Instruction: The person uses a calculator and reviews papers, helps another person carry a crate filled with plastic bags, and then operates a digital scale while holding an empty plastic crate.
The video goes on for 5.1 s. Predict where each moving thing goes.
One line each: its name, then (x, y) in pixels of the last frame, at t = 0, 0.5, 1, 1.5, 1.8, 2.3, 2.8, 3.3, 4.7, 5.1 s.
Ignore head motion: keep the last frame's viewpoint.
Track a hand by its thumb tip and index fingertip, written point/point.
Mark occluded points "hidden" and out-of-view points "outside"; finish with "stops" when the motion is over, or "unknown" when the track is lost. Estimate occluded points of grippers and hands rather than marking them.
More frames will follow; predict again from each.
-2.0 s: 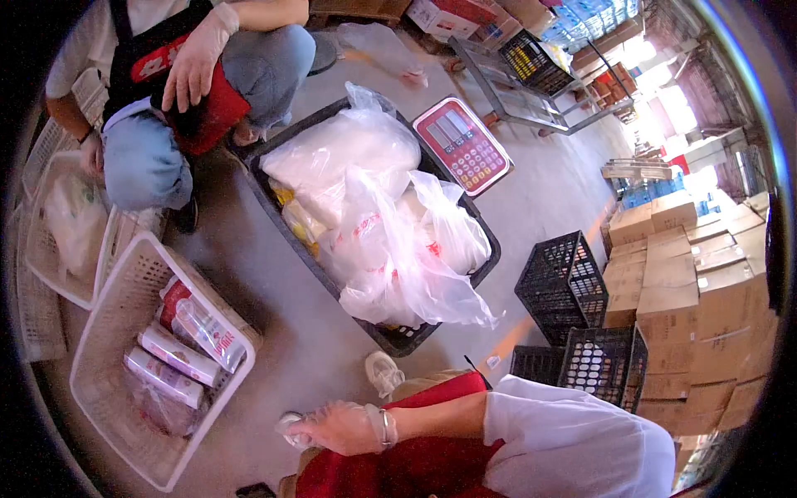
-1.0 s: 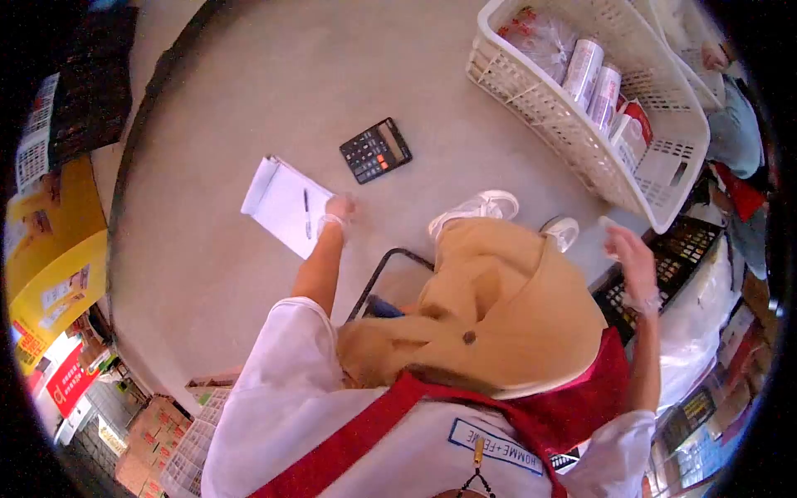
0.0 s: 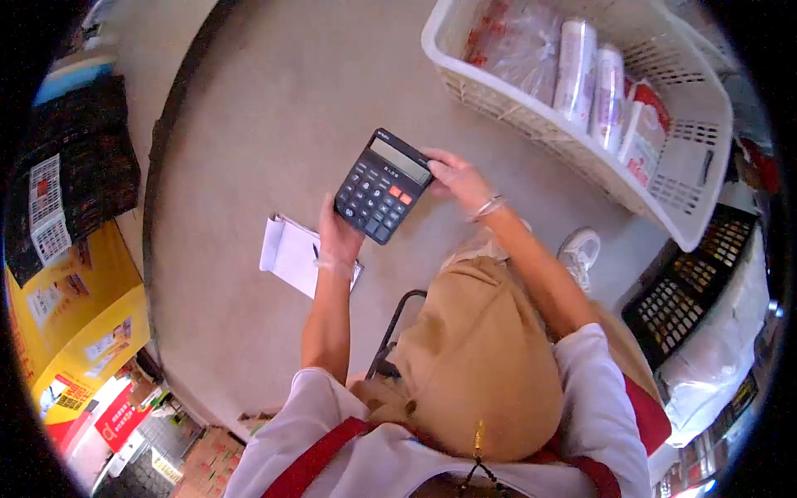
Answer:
black calculator: (384, 186) outside (569, 447) (654, 357) (620, 345) (527, 424) outside outside (643, 444) (659, 423)
white paper notepad: (303, 256) (303, 256) (303, 256) (303, 256) (296, 255) (303, 266) (203, 274) hidden (671, 118) (669, 110)
black pen: (315, 253) (315, 253) (315, 253) (309, 250) (259, 236) hidden hidden hidden (616, 84) hidden
left hand: (331, 195)/(355, 185) (362, 476)/(432, 480) (289, 284)/(292, 284) (295, 258)/(292, 257) (251, 244)/(245, 237) (261, 253)/(260, 240) (180, 289)/(176, 273) unknown
right hand: (432, 164)/(423, 156) outside/(597, 496) (617, 474)/(645, 422) (701, 357)/(710, 293) (635, 356)/(683, 309) (600, 465)/(623, 405) outside/(655, 478) outside/(649, 488) (664, 461)/(668, 439) (689, 439)/(690, 415)

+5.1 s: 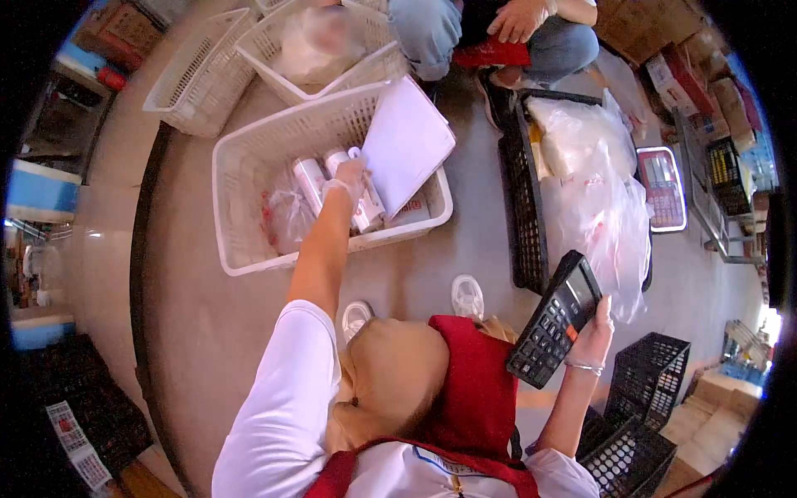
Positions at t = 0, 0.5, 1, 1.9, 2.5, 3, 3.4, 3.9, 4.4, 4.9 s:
black calculator: (554, 320) (535, 351) (522, 461) (587, 306) (552, 207) (590, 206) (601, 208) (600, 223) (600, 218) (587, 203)
white paper notepad: (405, 146) (404, 125) stops
left hand: (364, 152)/(366, 162) (426, 281)/(466, 269) (493, 470)/(521, 443) (563, 256)/(597, 264) (525, 158)/(556, 174) (573, 153)/(592, 175) (586, 156)/(602, 180) (585, 168)/(605, 193) (582, 162)/(603, 184) (568, 150)/(591, 170)
right hand: (611, 294)/(589, 283) (616, 311)/(596, 291) (604, 427)/(589, 416) (667, 345)/(667, 332) (643, 256)/(638, 237) (322, 252)/(311, 220) (242, 294)/(228, 274) (297, 262)/(298, 252) (262, 382)/(236, 353) (357, 224)/(349, 185)

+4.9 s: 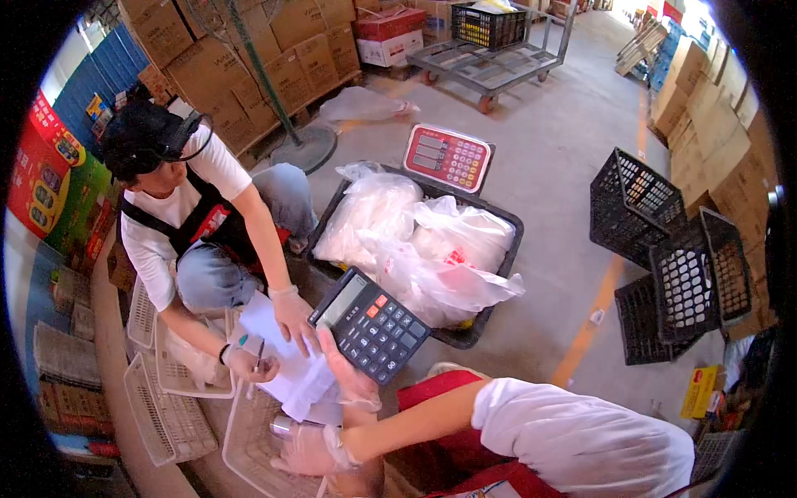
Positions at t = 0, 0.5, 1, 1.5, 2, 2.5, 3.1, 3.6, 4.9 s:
black calculator: (370, 325) (358, 332) (348, 336) (395, 397) (468, 481) (453, 488) stops
left hand: (320, 328)/(349, 305) (305, 344)/(333, 324) (296, 340)/(329, 316) (331, 401)/(365, 371) (414, 485)/(462, 460) outside/(440, 472) (406, 496)/(441, 469) (405, 497)/(438, 471) outside/(436, 467)
right hand: (301, 463)/(278, 453) (338, 433)/(306, 420) (346, 428)/(323, 419) (462, 440)/(455, 445) (561, 484)/(563, 471) outside/(489, 497) outside (497, 495)/(485, 490) (502, 493)/(492, 487)

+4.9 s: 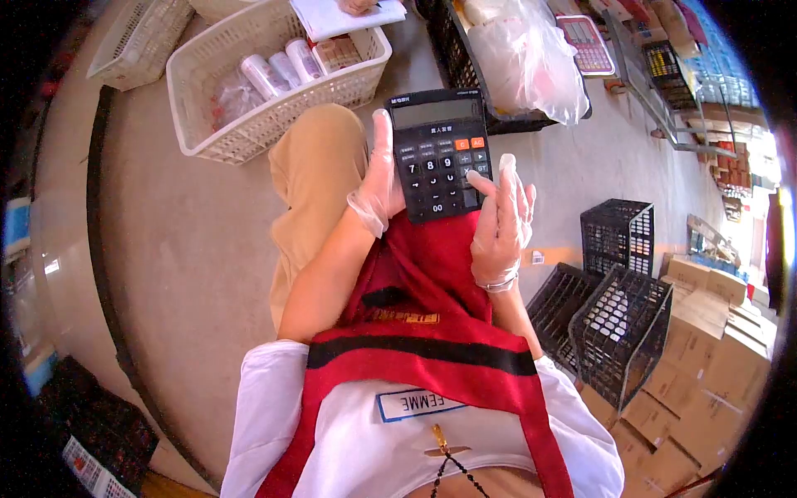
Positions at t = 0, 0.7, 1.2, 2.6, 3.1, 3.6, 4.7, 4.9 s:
left hand: (375, 111)/(445, 120) (377, 111)/(441, 117) (378, 110)/(443, 117) (387, 111)/(448, 123) (389, 112)/(451, 125) stops
right hand: (493, 197)/(507, 166) (490, 203)/(497, 176) (458, 207)/(462, 177) (461, 195)/(460, 165) (482, 189)/(485, 157) (520, 206)/(530, 178) (505, 212)/(511, 185) (493, 217)/(495, 191)

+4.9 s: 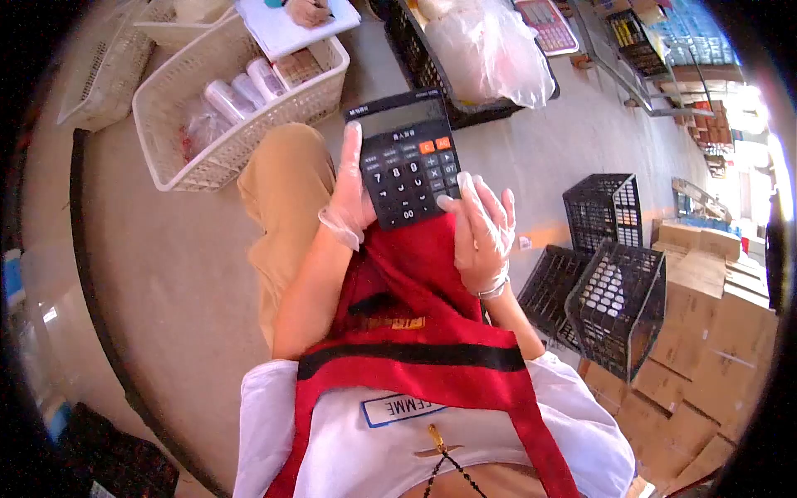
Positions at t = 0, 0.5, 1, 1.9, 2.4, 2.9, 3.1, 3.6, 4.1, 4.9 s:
right hand: (465, 216)/(463, 190) (464, 208)/(465, 181) (469, 218)/(472, 187) (483, 209)/(487, 179) (483, 197)/(495, 165) (672, 227)/(693, 215) (532, 178)/(542, 152) (475, 169)/(475, 135) (475, 167)/(472, 138) (488, 168)/(490, 132)

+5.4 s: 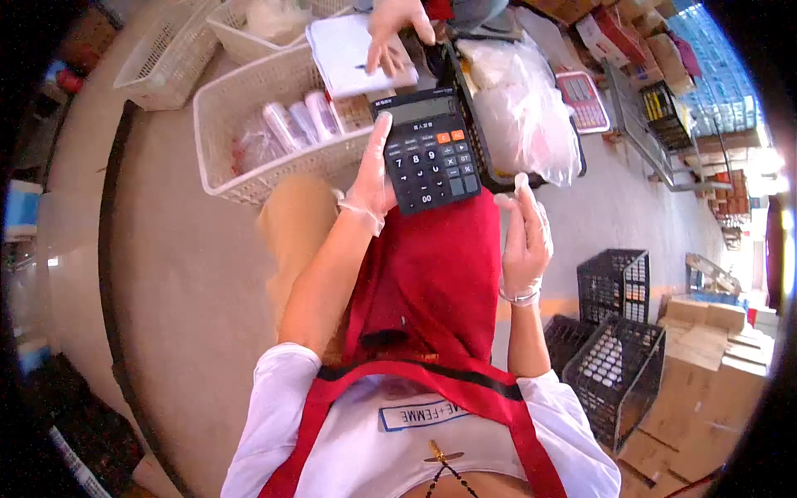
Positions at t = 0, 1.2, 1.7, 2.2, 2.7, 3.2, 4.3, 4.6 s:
black calculator: (426, 151) outside stops
left hand: (384, 113)/(427, 122) (427, 99)/(433, 110) (436, 119)/(431, 124) (426, 104)/(420, 107) (419, 99)/(412, 100) (412, 103)/(407, 92) (440, 97)/(430, 73) (441, 97)/(431, 74)
right hand: (520, 210)/(528, 181) (382, 103)/(374, 79) (388, 107)/(385, 94) (396, 102)/(387, 82) (392, 83)/(390, 73) (402, 68)/(404, 43) (471, 24)/(484, 4) (470, 23)/(486, 4)

